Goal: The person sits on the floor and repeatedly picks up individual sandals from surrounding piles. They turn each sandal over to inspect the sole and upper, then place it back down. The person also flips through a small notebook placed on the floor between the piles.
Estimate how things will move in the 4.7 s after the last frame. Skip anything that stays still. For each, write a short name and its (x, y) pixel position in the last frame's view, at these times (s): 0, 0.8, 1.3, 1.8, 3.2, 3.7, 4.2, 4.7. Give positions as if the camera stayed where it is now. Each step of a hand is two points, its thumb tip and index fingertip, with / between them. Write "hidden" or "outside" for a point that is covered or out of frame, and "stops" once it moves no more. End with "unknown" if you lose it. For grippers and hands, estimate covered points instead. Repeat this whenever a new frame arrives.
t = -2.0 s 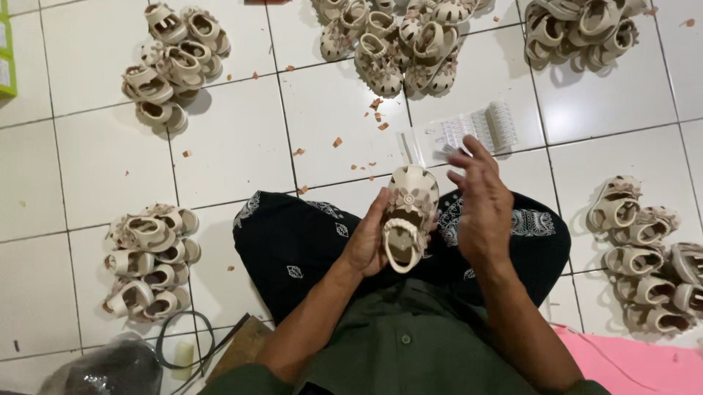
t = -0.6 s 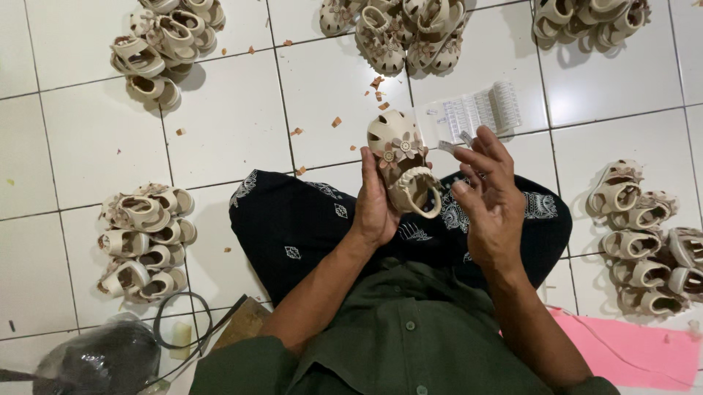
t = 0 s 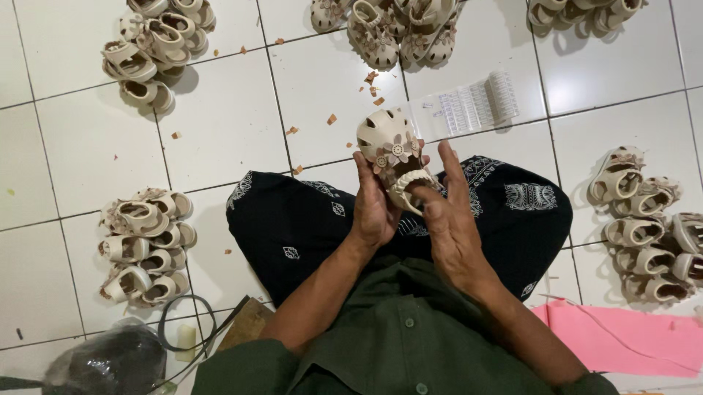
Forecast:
left hand: (352, 157)/(408, 141) (370, 164)/(419, 151) (368, 165)/(418, 155) (366, 161)/(415, 152) (366, 161)/(412, 150) (364, 159)/(411, 153) (364, 159)/(412, 154) (361, 158)/(406, 148)
right hand: (437, 204)/(406, 190) (438, 190)/(433, 185) (428, 185)/(422, 169) (424, 184)/(419, 168) (421, 178)/(417, 167) (418, 176)/(417, 165) (416, 182)/(412, 168) (414, 194)/(419, 193)

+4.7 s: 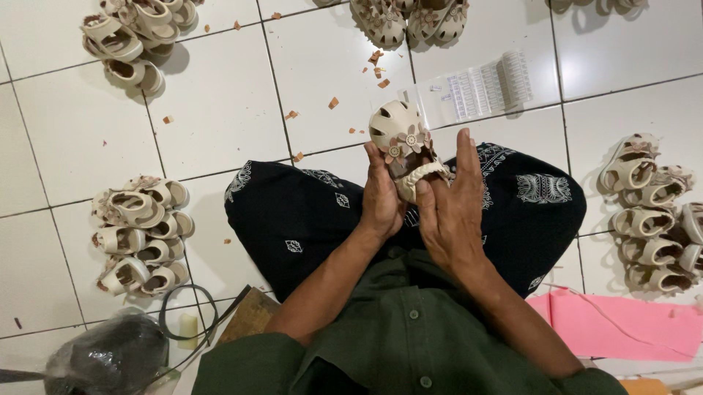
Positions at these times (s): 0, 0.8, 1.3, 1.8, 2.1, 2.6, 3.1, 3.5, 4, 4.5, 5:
cream flower sandal: (405, 150) (389, 140) (392, 154) (409, 171) (405, 168) (406, 160) (155, 210) (108, 255) (106, 258) stops
cream flower sandal: outside outside outside outside outside outside outside outside outside outside (396, 99)
left hand: (366, 147)/(413, 136) (349, 118)/(408, 124) (359, 139)/(412, 140) (352, 141)/(420, 142) (346, 139)/(421, 140) (380, 143)/(415, 132) (144, 210)/(160, 195) (99, 254)/(64, 267) (427, 35)/outside (440, 8)/outside (366, 59)/(381, 73)
right hand: (422, 186)/(427, 184) (401, 233)/(409, 176) (427, 183)/(440, 141) (459, 189)/(477, 129) (458, 193)/(471, 143) (417, 221)/(423, 192) (461, 141)/(478, 112) (438, 156)/(446, 123) (478, 157)/(492, 132) (515, 151)/(536, 123) (469, 141)/(500, 91)

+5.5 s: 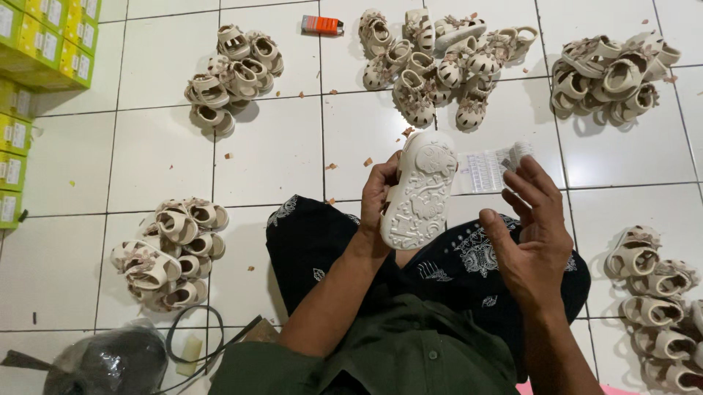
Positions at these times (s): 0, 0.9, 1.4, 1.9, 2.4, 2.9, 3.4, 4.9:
cream flower sandal: (418, 191) (396, 200) (392, 174) stops
sheet of label stickers: (485, 171) (485, 171) (485, 171) (484, 170) (491, 168) (524, 147) (456, 170) (479, 173)
left hand: (397, 161)/(414, 168) (393, 217)/(396, 201) (391, 194)/(393, 171) (432, 188)/(438, 168) (481, 171)/(459, 137) (463, 198)/(467, 208) (462, 190)/(476, 183) (471, 213)/(469, 199)
right hand: (482, 213)/(506, 176) (431, 241)/(443, 213) (502, 177)/(530, 178) (498, 173)/(535, 154) (515, 167)/(517, 165) (604, 159)/(601, 145) (504, 202)/(527, 187) (487, 200)/(499, 192)

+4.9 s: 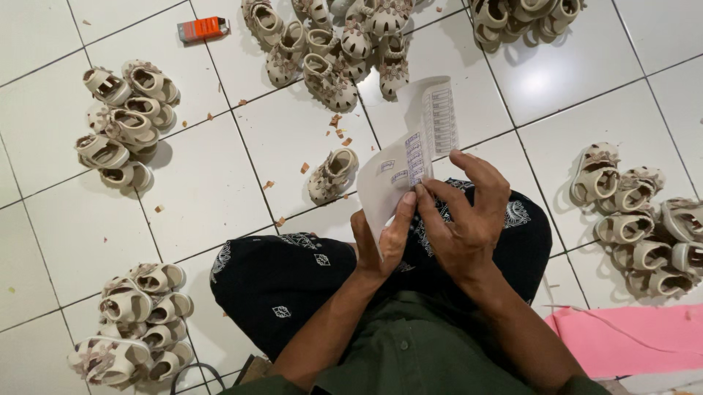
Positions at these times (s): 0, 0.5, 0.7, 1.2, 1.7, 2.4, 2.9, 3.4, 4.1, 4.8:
cream flower sandal: (333, 176) (333, 176) (333, 176) (337, 175) (353, 188) (362, 213) (370, 212) (370, 210) (373, 211) (377, 208)
sheet of label stickers: (404, 165) (405, 163) (408, 159) (427, 141) stops
left hand: (413, 203)/(407, 189) (408, 195)/(410, 179) (411, 192)/(414, 182) (354, 190)/(323, 169) (341, 200)/(331, 172) (311, 170)/(376, 159) (318, 178)/(374, 151) (324, 190)/(374, 157) (325, 190)/(376, 157) (330, 189)/(379, 156)
right hand: (419, 192)/(428, 182) (415, 197)/(422, 189) (441, 190)/(447, 183) (472, 179)/(475, 172) (460, 175)/(452, 173) (421, 207)/(396, 205) (394, 231)/(387, 215) (409, 227)/(394, 216) (402, 226)/(391, 215) (412, 226)/(400, 213)

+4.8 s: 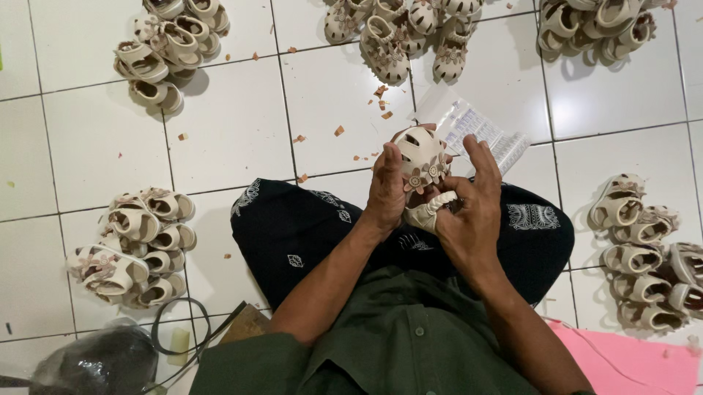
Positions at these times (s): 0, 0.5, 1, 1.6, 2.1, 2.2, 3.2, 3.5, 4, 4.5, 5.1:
cream flower sandal: (423, 176) (421, 176) (413, 181) (428, 182) (430, 183) (430, 181) (421, 183) (418, 183) (412, 183) (388, 174) (275, 165)
left hand: (385, 145)/(432, 128) (385, 145)/(430, 131) (365, 135)/(432, 135) (378, 140)/(437, 131) (385, 150)/(439, 134) (384, 151)/(438, 133) (374, 143)/(435, 139) (367, 140)/(431, 136) (363, 145)/(420, 140) (336, 135)/(404, 128) (214, 157)/(255, 129)
right hand: (444, 206)/(436, 189) (443, 206)/(434, 191) (477, 213)/(491, 193) (451, 211)/(452, 187) (444, 207)/(441, 196) (447, 209)/(441, 194) (445, 212)/(458, 183) (427, 248)/(445, 215) (404, 239)/(429, 215) (430, 256)/(442, 213) (450, 205)/(457, 172)

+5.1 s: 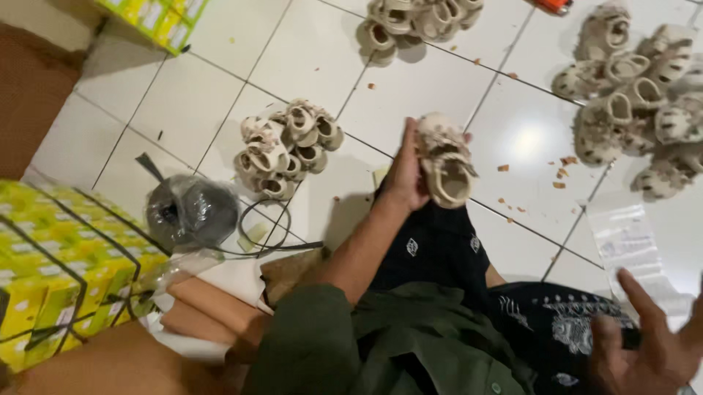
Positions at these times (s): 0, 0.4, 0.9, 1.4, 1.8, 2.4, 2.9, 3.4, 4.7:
cream flower sandal: (444, 160) (277, 124) (266, 114) stops
cream flower sandal: hidden hidden outside outside outside (666, 214) (664, 297) (573, 215) (504, 186)
sheet of label stickers: (628, 252) (628, 252) (629, 249) (674, 251) (692, 250) (692, 250) (692, 250) (692, 250) (641, 248)
left hand: (404, 121)/(444, 120) (300, 111)/(275, 92) (330, 144)/(323, 132) (505, 230)/(505, 209) (494, 229)/(491, 211) (614, 262)/(612, 175) (610, 331)/(630, 264) (567, 234)/(558, 197) (589, 232)/(578, 227)
right hand: (598, 311)/(624, 287) (651, 292)/(678, 289) (638, 280)/(680, 282) (599, 252)/(631, 246) (697, 146)/outside outside outside outside (670, 269)/(693, 267)

